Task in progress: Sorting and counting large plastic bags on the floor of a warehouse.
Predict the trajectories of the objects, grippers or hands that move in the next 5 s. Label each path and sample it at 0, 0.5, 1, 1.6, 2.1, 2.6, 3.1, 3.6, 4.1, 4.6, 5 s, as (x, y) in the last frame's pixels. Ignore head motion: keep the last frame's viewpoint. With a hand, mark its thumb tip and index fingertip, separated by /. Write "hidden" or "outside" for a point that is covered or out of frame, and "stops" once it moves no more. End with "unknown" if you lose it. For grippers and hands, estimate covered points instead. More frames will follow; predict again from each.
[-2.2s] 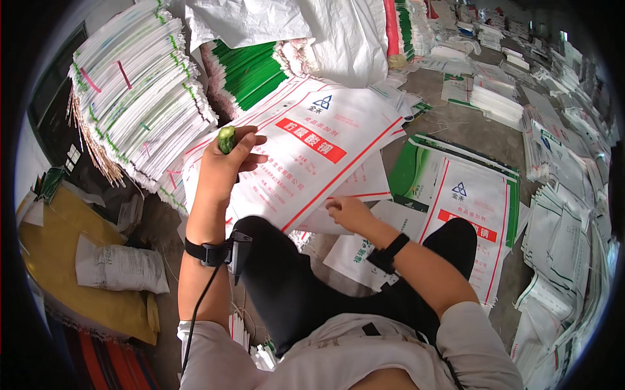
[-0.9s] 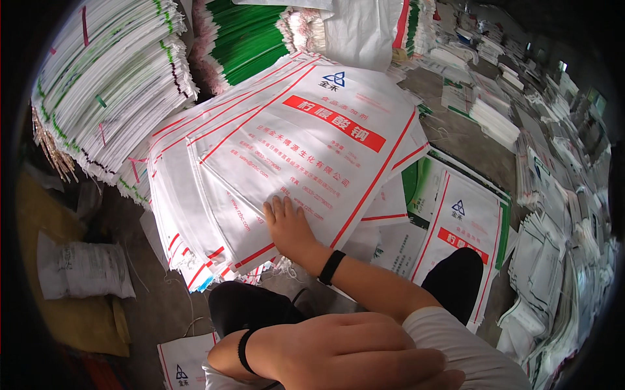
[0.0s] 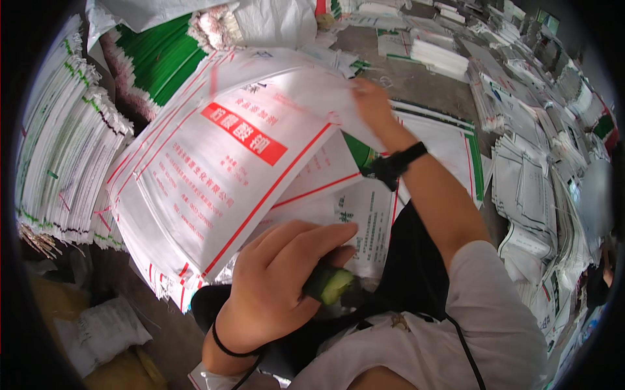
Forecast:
green cucumber piece: (334, 287) (284, 236) (278, 234) (271, 239) (269, 237) (278, 229) (270, 238) (270, 234) stops
white woven bag with red print: (308, 88) (418, 98) (442, 150) (437, 144) (429, 188) (460, 135) (453, 194) (443, 209) (443, 213) (425, 207) (426, 192)
left hand: (339, 261)/(351, 235) (299, 236)/(300, 218) (289, 234)/(289, 219) (283, 238)/(282, 221) (282, 237)/(282, 221) (289, 229)/(288, 214) (282, 237)/(282, 221) stops
right hand: (353, 93)/(354, 82) (493, 101)/(481, 83) (486, 130)/(483, 124) (497, 176)/(491, 163) (464, 234)/(460, 231) (526, 114)/(521, 104) (480, 268)/(476, 259) (440, 279)/(434, 276) (458, 279)/(462, 287) (429, 270)/(430, 268) (439, 249)/(437, 253)

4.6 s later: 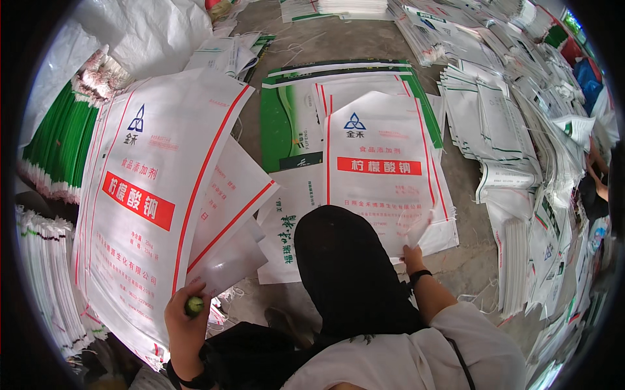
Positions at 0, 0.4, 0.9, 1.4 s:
green cucumber piece: (194, 306) (195, 305) (210, 312) (232, 309)
white woven bag with red print: (379, 175) (376, 158) (353, 179) (353, 179)
left hand: (207, 300)/(200, 286) (208, 300)/(200, 286) (220, 312)/(212, 292) (234, 314)/(226, 293)
right hand: (405, 244)/(405, 240) (409, 217)/(409, 220) (467, 167)/(438, 192) unknown

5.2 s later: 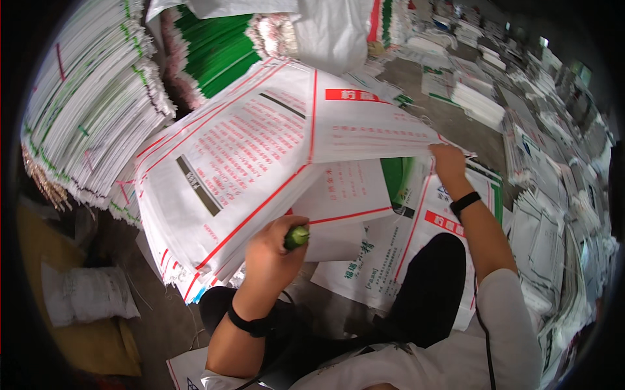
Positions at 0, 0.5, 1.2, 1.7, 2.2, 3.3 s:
green cucumber piece: (297, 237) (286, 241) (305, 236) (314, 241) (343, 262) (346, 260)
white woven bag with red print: (366, 117) (450, 209) (449, 249) (443, 241) (444, 233) (444, 233)
white woven bag with red print: (234, 156) (234, 156) (234, 156) (234, 156) (234, 156) (277, 114)
left hand: (303, 236)/(302, 222) (301, 238)/(299, 231) (319, 232)/(317, 228) (323, 240)/(322, 229) (341, 265)/(347, 246) (340, 267)/(346, 243)
right hand: (435, 155)/(432, 154) (470, 256)/(468, 255) (460, 301)/(459, 303) (450, 304)/(453, 298) (410, 169)/(408, 158) (348, 153)/(341, 148)

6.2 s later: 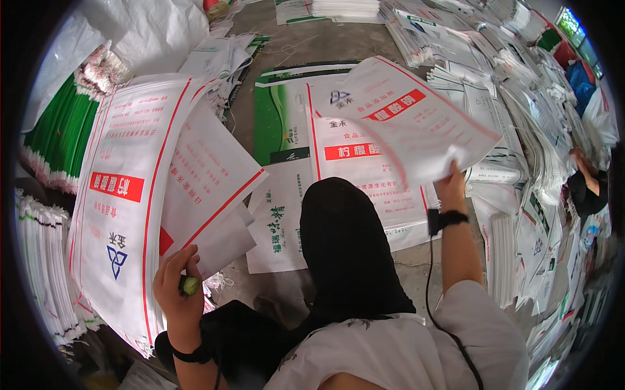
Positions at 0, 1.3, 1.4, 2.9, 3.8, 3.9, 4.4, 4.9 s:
green cucumber piece: (188, 286) (201, 288) (207, 277) hidden (195, 269) (192, 272) (179, 284) (118, 280)
white woven bag with red print: (410, 122) (357, 173) (376, 161) hidden (355, 177) stops
stack of white red-printed bags: (122, 190) (122, 190) (122, 190) (98, 253) (134, 228) (131, 230) (143, 220) (140, 198)
white woven bag with red print: (119, 185) (119, 185) (119, 185) hidden (118, 236) (113, 240) (116, 239) (106, 228)
left hand: (188, 264)/(187, 251) (204, 275)/(199, 257) (206, 277)/(200, 255) (208, 277)/(204, 263) (198, 275)/(179, 249) (198, 277)/(174, 252) (186, 284)/(174, 275) (120, 271)/(113, 269)
right hand: (444, 163)/(442, 159) (412, 222)/(413, 218) (419, 204)/(427, 206) (107, 190)/(108, 186) (205, 134)/(219, 124) (199, 146)/(207, 150) (224, 177)/(221, 165) (184, 246)/(185, 233)

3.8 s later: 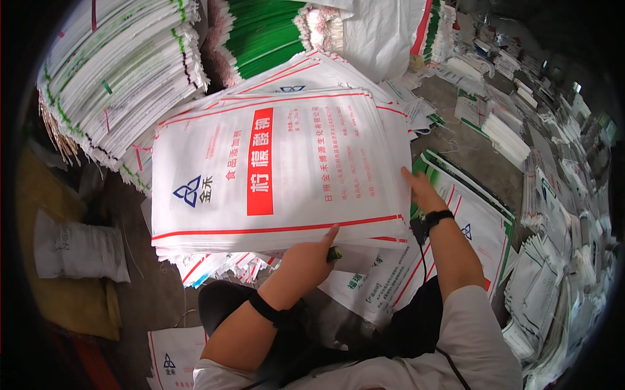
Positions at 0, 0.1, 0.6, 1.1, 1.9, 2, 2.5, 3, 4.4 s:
green cucumber piece: (334, 254) (326, 253) (308, 252) (243, 191) (194, 321) (196, 320) (250, 350) (273, 344) (260, 328)
stack of white red-printed bags: (278, 168) (276, 167) (304, 175) (314, 157) (287, 206) (287, 207) (293, 213) stops
white woven bag with red print: (278, 163) (277, 162) (311, 173) (317, 157) (285, 206) (284, 210) (279, 222) (284, 193) (457, 265)
left hand: (334, 261)/(334, 229) (329, 261)/(324, 226) (322, 259)/(307, 241) (257, 189)/(247, 178) (206, 315)/(201, 299) (208, 315)/(204, 301) (244, 336)/(242, 325) (267, 336)/(265, 321) (259, 322)/(262, 310)
right hand: (403, 168)/(409, 169) (400, 175)/(393, 179) (420, 218)/(413, 205) (352, 233)/(348, 223) (270, 324)/(265, 333) (291, 346)/(295, 340) (283, 302)/(273, 283) (344, 227)/(339, 212) (436, 330)/(440, 331)

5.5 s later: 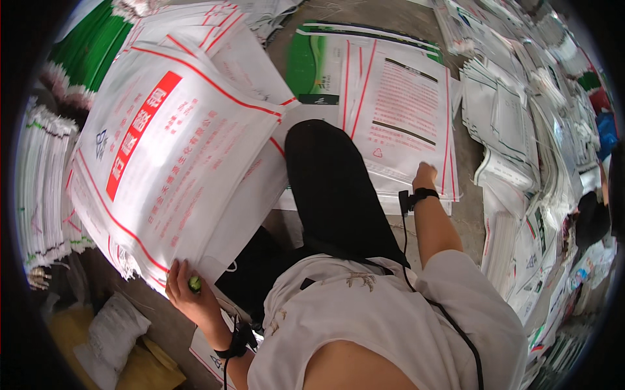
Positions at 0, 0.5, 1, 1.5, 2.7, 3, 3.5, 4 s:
green cucumber piece: (195, 284) (207, 287) (216, 290) (224, 288) (214, 294) (215, 289) (216, 291) (218, 283)
white woven bag with red print: (405, 112) (376, 120) stops
white woven bag with red print: (164, 151) (164, 151) (167, 158) (158, 136) (397, 81) (393, 109) (382, 119) (382, 119)
left hand: (193, 280)/(183, 265) (202, 284)/(193, 271) (209, 284)/(200, 273) (218, 283)/(206, 270) (212, 279)/(206, 268) (210, 286)/(204, 274) (211, 289)/(202, 275) (214, 279)/(204, 266)
right hand: (419, 164)/(424, 162) (232, 199)/(215, 182) (223, 229)/(196, 216) (202, 168)/(195, 158) (430, 166)/(431, 166) (413, 191)/(415, 183) (404, 139)/(409, 133) (222, 205)/(200, 191)

